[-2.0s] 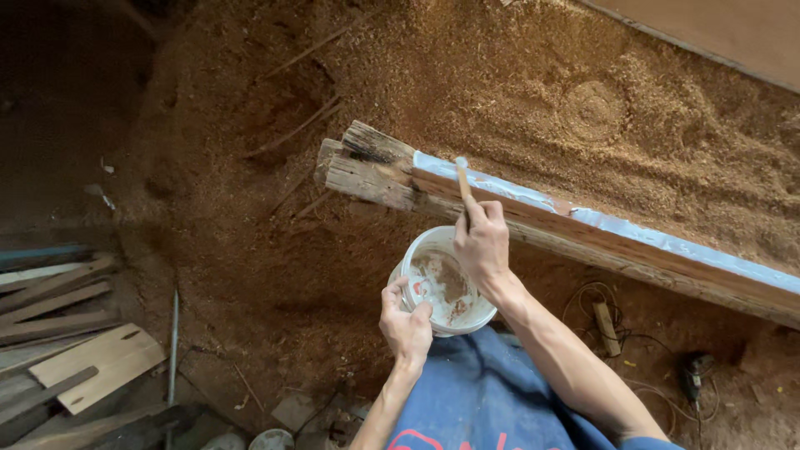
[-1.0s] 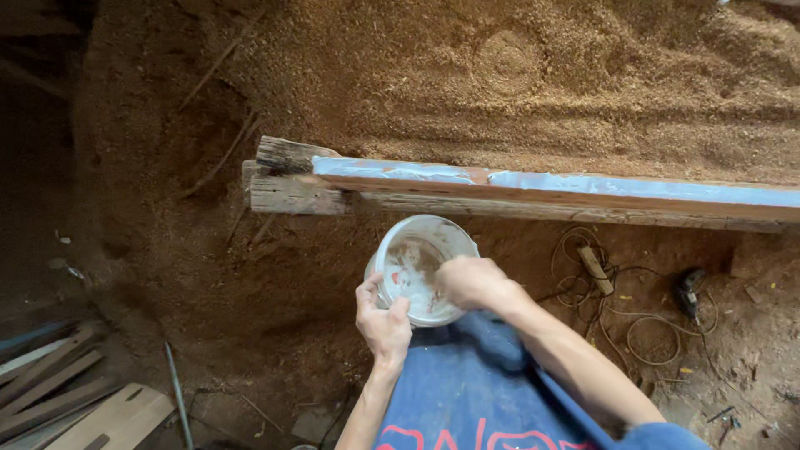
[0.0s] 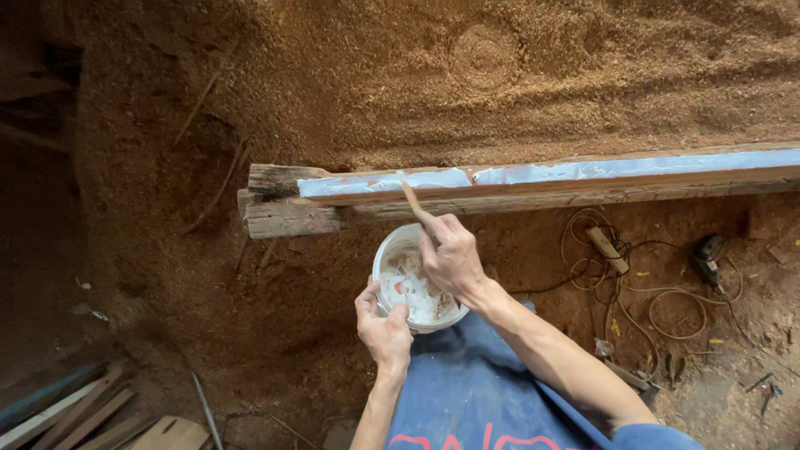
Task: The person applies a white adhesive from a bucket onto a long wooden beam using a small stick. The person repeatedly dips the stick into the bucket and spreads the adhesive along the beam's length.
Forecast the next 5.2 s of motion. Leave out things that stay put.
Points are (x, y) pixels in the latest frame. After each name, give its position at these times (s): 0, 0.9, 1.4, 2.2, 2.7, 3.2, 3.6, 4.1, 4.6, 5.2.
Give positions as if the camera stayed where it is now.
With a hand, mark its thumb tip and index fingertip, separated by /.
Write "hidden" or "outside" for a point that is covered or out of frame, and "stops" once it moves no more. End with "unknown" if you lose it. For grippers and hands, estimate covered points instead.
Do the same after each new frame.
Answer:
white plastic bucket: (421, 279) (413, 275) (406, 272) (389, 279) (435, 267) (421, 268) (412, 264) (410, 261) (441, 256) (445, 255)
small wooden glue stick: (415, 207) (432, 195) (302, 197) (360, 204) (472, 181) (375, 191) (479, 137) (472, 143) (472, 161) (529, 182)
left hand: (402, 304)/(380, 281) (394, 301)/(373, 281) (388, 303)/(365, 287) (370, 311)/(349, 294) (410, 290)/(393, 268) (399, 290)/(376, 267) (396, 293)/(374, 278) (394, 290)/(370, 273) (421, 279)/(396, 259) (423, 279)/(400, 256)
right hand: (428, 233)/(422, 205) (434, 222)/(425, 187) (317, 221)/(301, 189) (390, 204)/(374, 187) (468, 214)/(471, 187) (388, 210)/(375, 177) (479, 135)/(495, 126) (500, 152)/(483, 144) (496, 182)/(483, 164) (539, 212)/(529, 177)

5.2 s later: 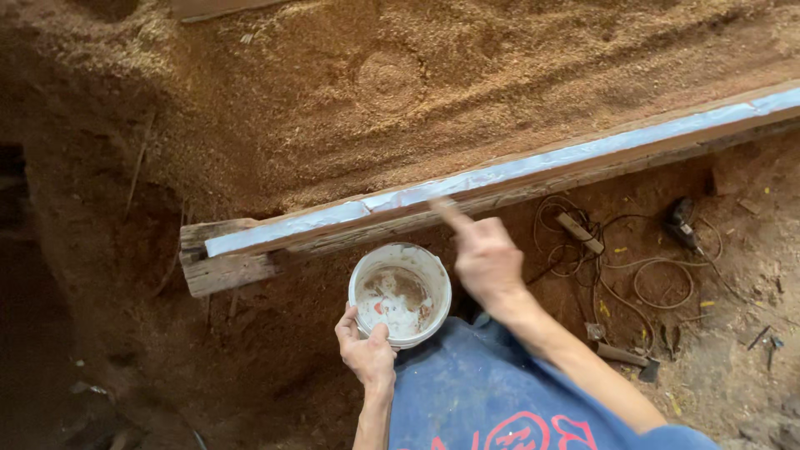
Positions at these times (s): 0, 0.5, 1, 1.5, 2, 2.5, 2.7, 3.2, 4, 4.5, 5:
white plastic bucket: (399, 295) (399, 302) (411, 286) (421, 279) (419, 279) (421, 281) (422, 282) (512, 250) (554, 218) (582, 216) (663, 239)
small wooden glue stick: (448, 211) (589, 198) (420, 284) (452, 220) (454, 185) (484, 170) (636, 141) (606, 164) (552, 201) outside outside
left hand: (381, 326)/(356, 308) (382, 337)/(356, 320) (396, 321)/(373, 299) (403, 317)/(378, 299) (398, 315)/(374, 296) (394, 308)/(371, 284) (396, 303)/(376, 278) (485, 269)/(463, 243) (521, 221)/(511, 195) (555, 222)/(540, 198) (643, 252)/(616, 228)
right hand: (467, 237)/(445, 208) (589, 222)/(593, 207) (435, 285)/(439, 284) (479, 229)/(467, 217) (461, 211)/(462, 197) (491, 207)/(495, 189) (620, 169)/(633, 152) (618, 184)/(612, 169) (551, 231)/(548, 230) outside outside

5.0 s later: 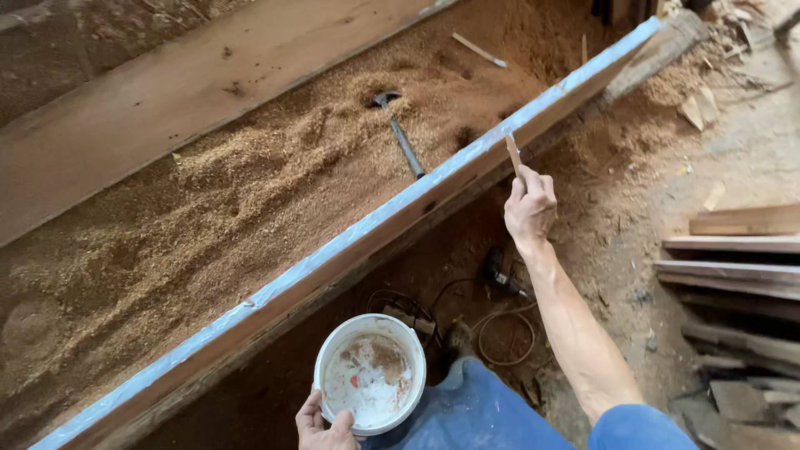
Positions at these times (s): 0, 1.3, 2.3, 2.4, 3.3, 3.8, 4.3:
white plastic bucket: (369, 374) (471, 225) (489, 210) (481, 214) (463, 226) (476, 222) (470, 224)
small wooden glue stick: (515, 160) (507, 148) (478, 233) (489, 212) (440, 177) (455, 234) (499, 133)
left hand: (342, 407)/(314, 392) (442, 245)/(422, 226) (465, 231)/(446, 216) (459, 234)/(439, 221) (448, 246)/(423, 233) stops
right hand: (515, 178)/(516, 166) (530, 165)/(521, 157) (506, 237)/(493, 237) (517, 204)/(500, 206) (462, 185)/(450, 179) (478, 252)/(475, 254) (516, 146)/(511, 138)

